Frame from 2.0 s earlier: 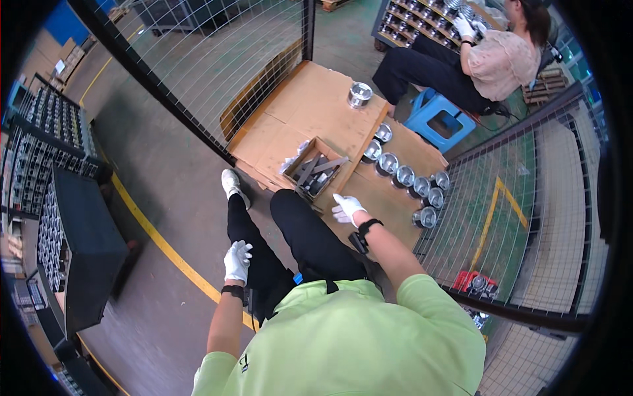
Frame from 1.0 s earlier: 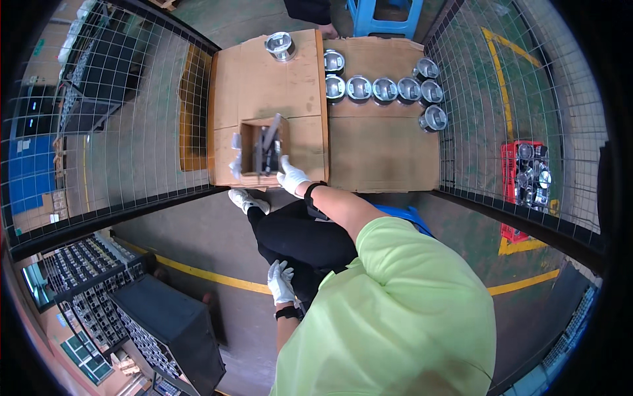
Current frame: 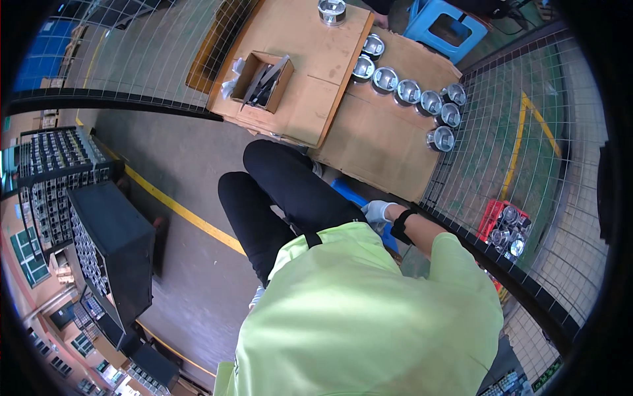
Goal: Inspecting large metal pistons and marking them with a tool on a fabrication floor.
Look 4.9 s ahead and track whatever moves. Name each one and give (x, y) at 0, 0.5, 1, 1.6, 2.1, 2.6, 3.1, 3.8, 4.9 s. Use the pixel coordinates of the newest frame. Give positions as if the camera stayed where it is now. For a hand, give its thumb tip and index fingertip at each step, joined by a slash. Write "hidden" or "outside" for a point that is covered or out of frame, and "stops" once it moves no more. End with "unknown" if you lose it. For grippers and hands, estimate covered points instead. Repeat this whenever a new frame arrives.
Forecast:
blue stool with woven cushion: (364, 210) (340, 205) (343, 258) (325, 295) stops
large metal piston: (385, 80) (385, 80) (385, 80) (385, 80) (385, 80) (385, 80) (385, 80) (383, 82) (342, 129)
left hand: (254, 276)/(260, 273) (285, 259)/(294, 258) (264, 247)/(275, 248) (246, 322)/(262, 326) (258, 345)/(283, 348) (291, 286)/(306, 280) (311, 249)/(318, 237) (341, 206)/(340, 185) (338, 151)/(322, 135)
right hand: (361, 224)/(358, 218) (354, 228)/(358, 244) (353, 273)/(352, 274) (450, 181)/(458, 180) (381, 51)/(393, 50) (371, 127)/(381, 118) (369, 137)/(378, 129) (389, 93)/(391, 81) (343, 98)/(334, 109)

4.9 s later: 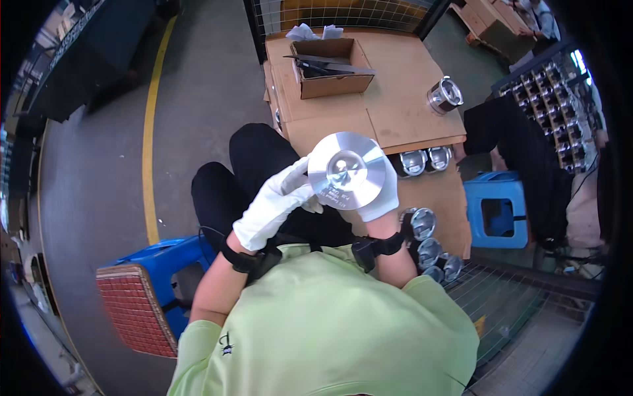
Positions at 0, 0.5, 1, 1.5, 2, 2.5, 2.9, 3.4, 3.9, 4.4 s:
large metal piston: (346, 171) (334, 185) (299, 198) (293, 185) (271, 173) (274, 169) (304, 161) (307, 180) (281, 170) (266, 188)
left hand: (314, 188)/(316, 157) (288, 175)/(318, 174) (274, 157)/(324, 166) (260, 149)/(294, 143) (245, 152)/(285, 143) (235, 144)/(264, 126) (274, 145)/(265, 112) (247, 167)/(300, 135) (257, 148)/(283, 140) (234, 161)/(278, 120)
right hand: (380, 152)/(360, 148) (380, 140)/(358, 131) (340, 159)/(322, 129) (358, 173)/(340, 159) (318, 184)/(317, 154) (302, 207)/(324, 149) (307, 208)/(327, 142) (378, 185)/(319, 175) (316, 197)/(326, 154) (300, 210)/(316, 168)

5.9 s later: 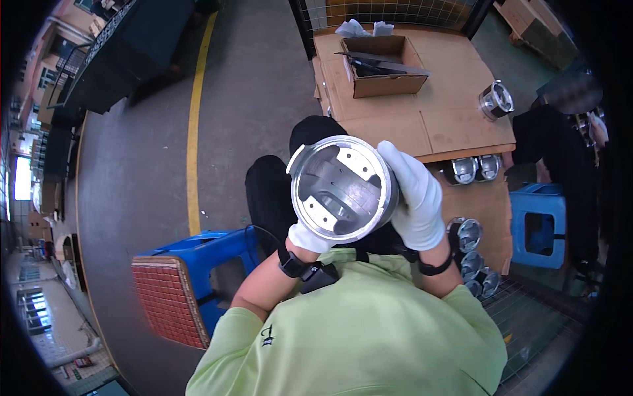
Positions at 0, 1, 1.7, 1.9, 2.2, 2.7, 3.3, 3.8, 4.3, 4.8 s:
large metal piston: (342, 188) (474, 104) (477, 108) stops
large metal piston: (465, 235) (465, 235) (462, 227) (460, 225) (441, 203) (374, 187) (361, 198) (348, 204) (335, 180) (333, 163)
left hand: (299, 180)/(332, 165) (376, 171)/(388, 168) (371, 177)/(389, 164) (375, 180)/(391, 164) (400, 223)/(407, 170) (376, 238)/(360, 162) (324, 167)/(346, 165) (309, 167)/(359, 170) (287, 159)/(331, 146) (270, 153)/(293, 126)
right hand: (387, 181)/(388, 145) (461, 106)/(485, 105) (449, 247)/(474, 219) (453, 241)/(474, 212) (466, 208)/(451, 190) (390, 179)/(362, 173) (393, 162)/(363, 166) (370, 176)/(354, 139) (337, 234)/(380, 138) (328, 229)/(375, 144)

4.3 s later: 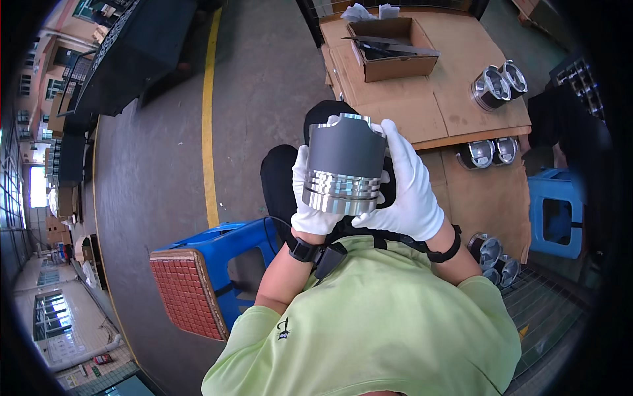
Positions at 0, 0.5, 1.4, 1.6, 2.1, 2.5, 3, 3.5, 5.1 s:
large metal piston: (345, 165) (341, 148) (358, 160) (368, 163) (378, 166) (367, 177) (428, 173) (494, 197) (516, 183)
left hand: (298, 146)/(343, 131) (279, 142)/(302, 113) (308, 147)/(339, 127) (357, 150)/(342, 118) (374, 209)/(346, 125) (376, 245)/(341, 127) (412, 223)/(399, 137) (374, 217)/(375, 170) (368, 212)/(379, 182)
right hand: (351, 221)/(390, 120) (341, 217)/(386, 126) (401, 191)/(363, 171) (381, 183)/(392, 139) (389, 175)/(392, 143) (419, 161)/(410, 132) (406, 191)/(414, 192) (487, 182)/(496, 184) (462, 271)/(461, 268)

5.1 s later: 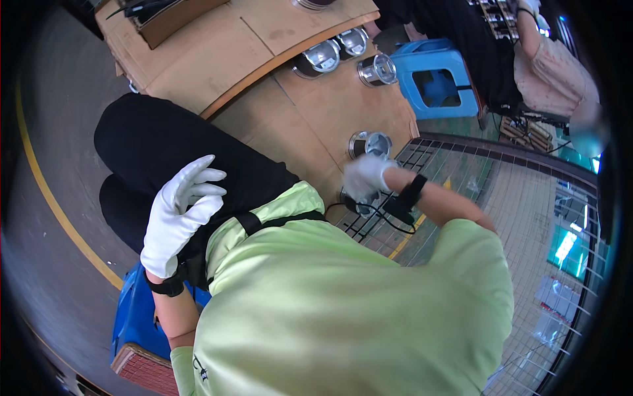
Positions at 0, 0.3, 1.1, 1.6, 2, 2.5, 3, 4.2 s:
large metal piston: (356, 201) (358, 194) (298, 107) (238, 123) (215, 131) (206, 134) (219, 131) (181, 188)
left hand: (219, 203)/(212, 158) (216, 205)/(212, 161) (245, 198)/(231, 144) (238, 186)/(194, 130) (153, 138)/(227, 116) (162, 190)/(202, 158) (237, 200)/(156, 134) (105, 188)/(184, 129)
right hand: (359, 179)/(356, 176) (372, 209)/(370, 208) (309, 125)/(327, 124) (271, 56)/(225, 77) (263, 52)/(222, 57) (234, 69)/(199, 89) (251, 75)/(206, 95) (245, 147)/(205, 132)

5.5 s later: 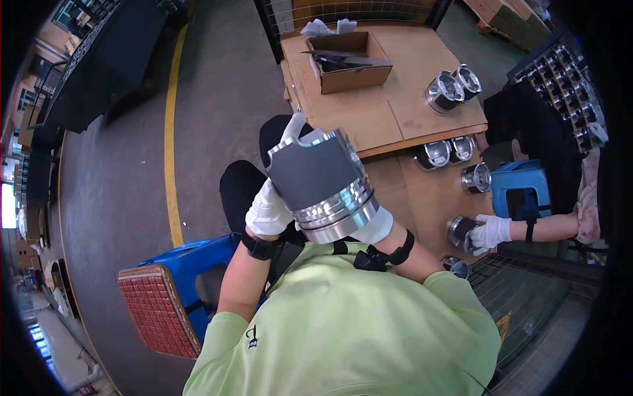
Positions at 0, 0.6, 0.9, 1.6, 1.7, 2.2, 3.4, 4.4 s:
large metal piston: (322, 185) (328, 169) (343, 165) (344, 149) (345, 149) (326, 199) (325, 203) (280, 201)
left hand: (272, 182)/(297, 126) (292, 143)/(301, 127) (272, 153)/(282, 121) (272, 158)/(305, 124) (273, 158)/(308, 124) (310, 244)/(318, 145) (291, 257)/(315, 143) (236, 216)/(295, 142)
right hand: (331, 187)/(314, 168) (335, 189)/(346, 157) (339, 186)/(340, 164) (342, 182)/(354, 158) (342, 183)/(352, 160) (347, 181)/(354, 152) (380, 209)/(365, 171) (371, 212)/(354, 179)

